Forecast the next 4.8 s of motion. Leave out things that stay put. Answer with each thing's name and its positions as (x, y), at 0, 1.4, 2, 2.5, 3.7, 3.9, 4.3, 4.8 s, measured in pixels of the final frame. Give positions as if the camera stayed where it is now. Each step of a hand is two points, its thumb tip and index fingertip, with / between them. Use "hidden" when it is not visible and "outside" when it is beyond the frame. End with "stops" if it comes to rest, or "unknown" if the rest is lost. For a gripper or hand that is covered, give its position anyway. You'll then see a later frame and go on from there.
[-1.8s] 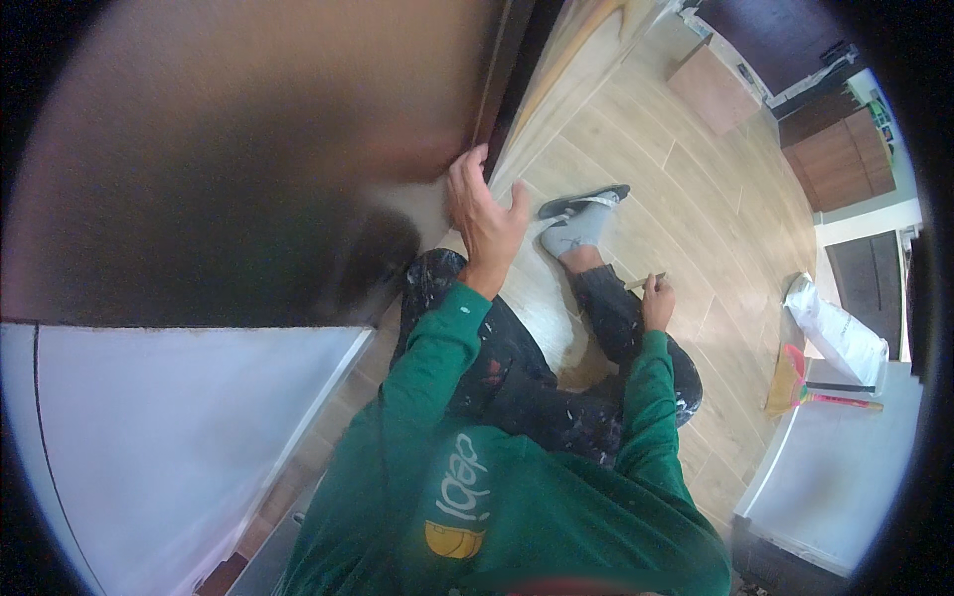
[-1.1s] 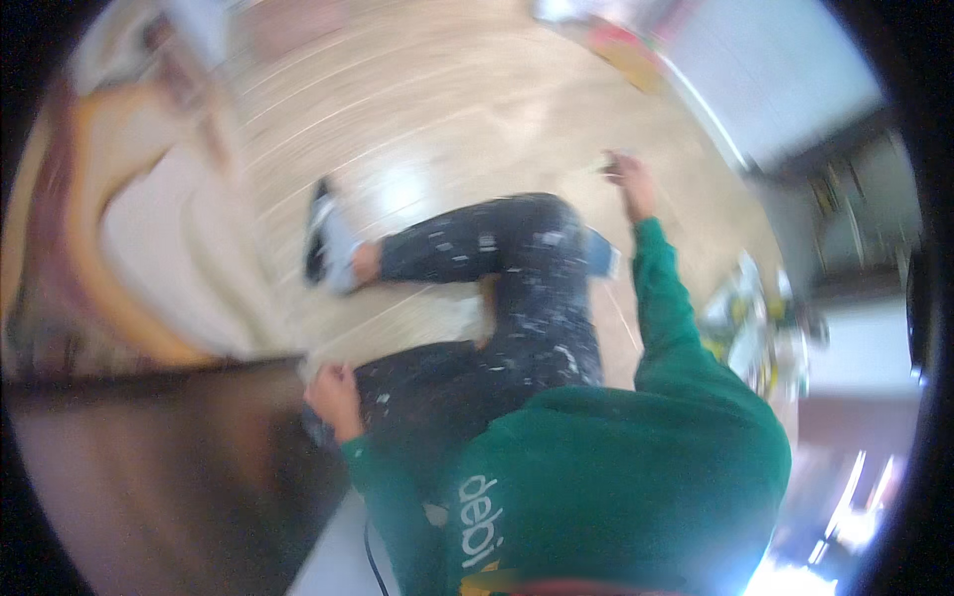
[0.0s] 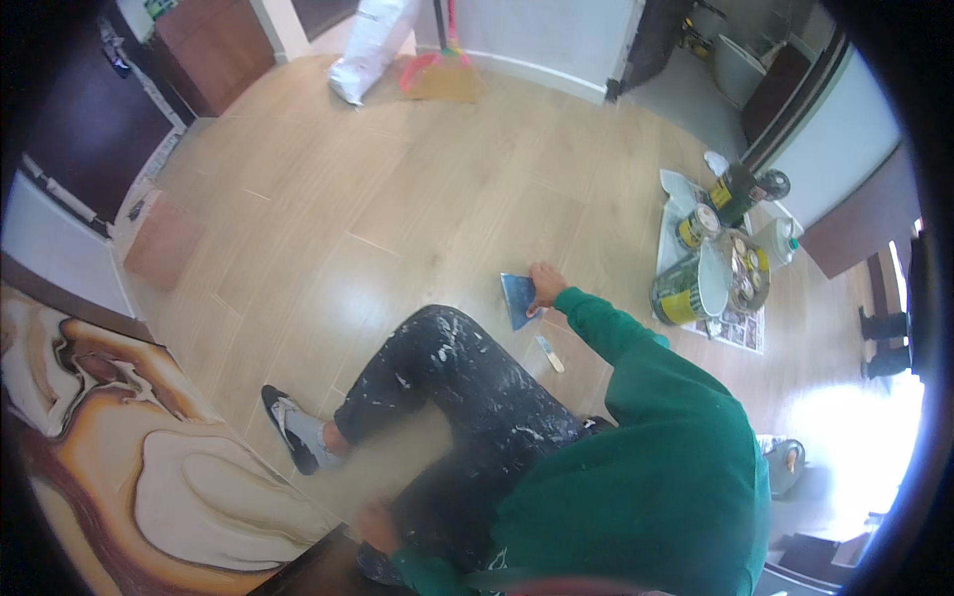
wide blue steel scraper with wooden grip: (519, 298) outside (298, 595) (293, 593) (292, 590) (291, 590) (299, 585) (310, 513)
left hand: (377, 501)/(373, 510) (335, 575)/(312, 584) (336, 545)/(313, 563) (337, 538)/(312, 558) (340, 534)/(309, 557) (341, 529)/(308, 558) (344, 528)/(316, 556) (332, 555)/(301, 567)
right hand: (527, 309)/(533, 279) (334, 595)/(310, 583) (323, 575)/(305, 566) (317, 581)/(299, 569) (315, 575)/(295, 566) (315, 574)/(296, 566) (328, 565)/(307, 555) (324, 470)/(305, 449)

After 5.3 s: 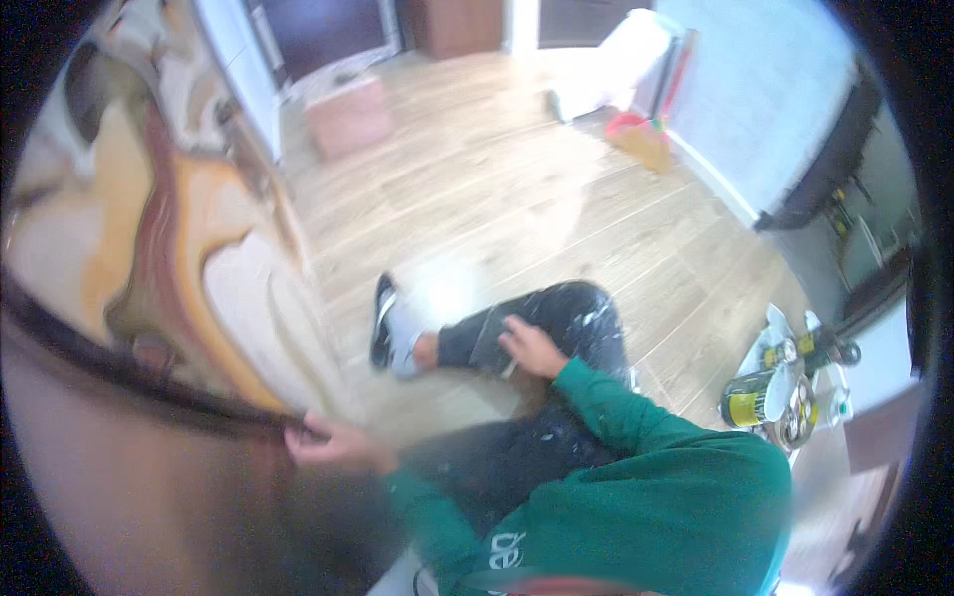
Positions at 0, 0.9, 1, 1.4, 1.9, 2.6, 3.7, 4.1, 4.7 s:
wide blue steel scraper with wooden grip: (493, 346) (380, 421) (375, 424) (321, 456) (313, 444) (310, 437) stops
left hand: (308, 416)/(289, 430) (416, 431)/(393, 420) (404, 439)/(385, 427) (333, 470)/(327, 462) (315, 452)/(293, 445) (305, 450)/(287, 439) (303, 441)/(288, 433) stops
right hand: (503, 338)/(505, 322) (413, 445)/(392, 423) (405, 458)/(383, 438) (360, 454)/(356, 465) (333, 444)/(319, 452) (324, 443)/(309, 453) stops

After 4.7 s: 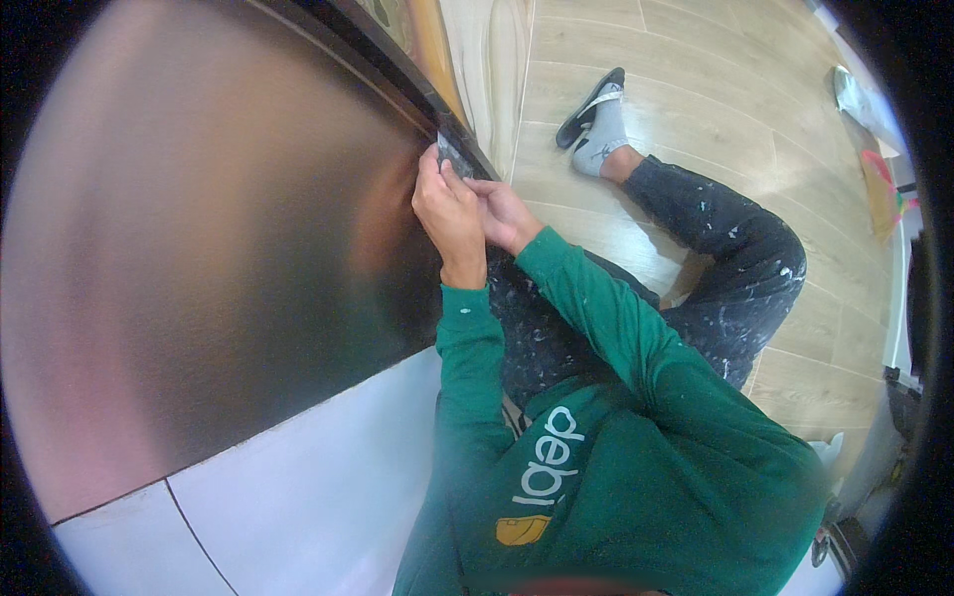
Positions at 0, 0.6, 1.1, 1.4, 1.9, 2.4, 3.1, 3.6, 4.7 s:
wide blue steel scraper with wooden grip: (453, 161) (453, 161) (451, 160) (454, 158) (460, 164) (642, 212) (640, 215) stops
left hand: (445, 161)/(435, 143) (447, 163)/(438, 143) (446, 162)/(435, 144) (446, 162)/(437, 145) (460, 170)/(451, 154) (477, 140)/(432, 124) (481, 150)/(451, 143) (484, 149)/(453, 145) (494, 150)/(451, 140)
right hand: (463, 178)/(439, 175) (464, 178)/(440, 176) (461, 176)/(431, 176) (464, 179)/(440, 178) (468, 185)/(446, 180) (647, 212)/(638, 209) stops

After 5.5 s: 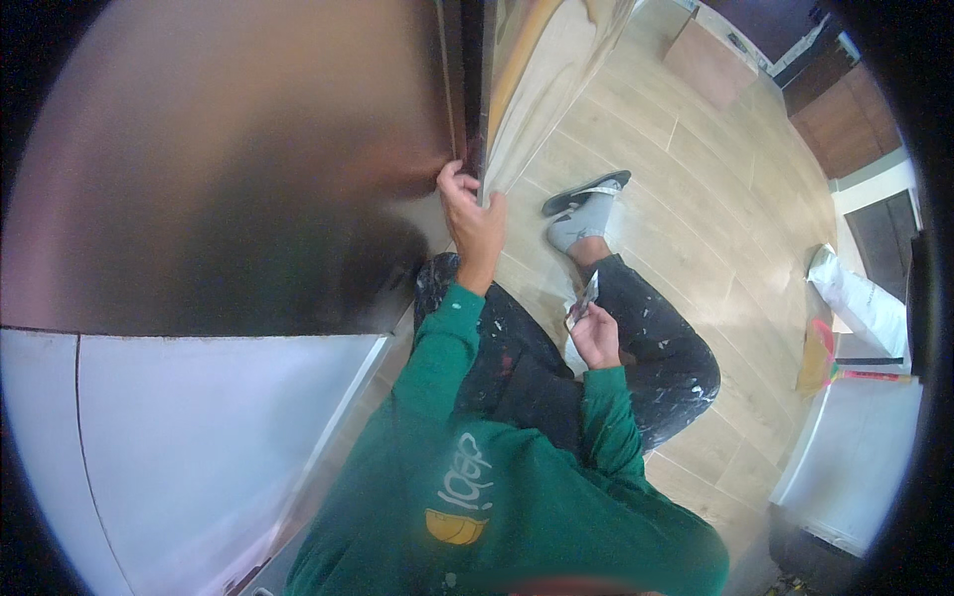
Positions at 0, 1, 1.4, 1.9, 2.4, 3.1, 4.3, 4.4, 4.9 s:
wide blue steel scraper with wooden grip: (583, 301) (516, 214) (518, 203) (510, 166) (519, 189) (507, 188) (430, 170) stops
left hand: (492, 195)/(460, 164) (507, 253)/(513, 249) (506, 263)/(530, 266) (528, 272)/(539, 269) (481, 225)/(514, 214) (491, 205)/(506, 208) (398, 235)/(371, 204) (417, 213)/(392, 182) (418, 193)/(415, 182)
right hand: (592, 303)/(586, 297) (508, 221)/(525, 221) (511, 186)/(527, 170) (489, 121)/(502, 101) (508, 163)/(516, 138) (529, 145)/(490, 143) (454, 120)/(434, 120) stops

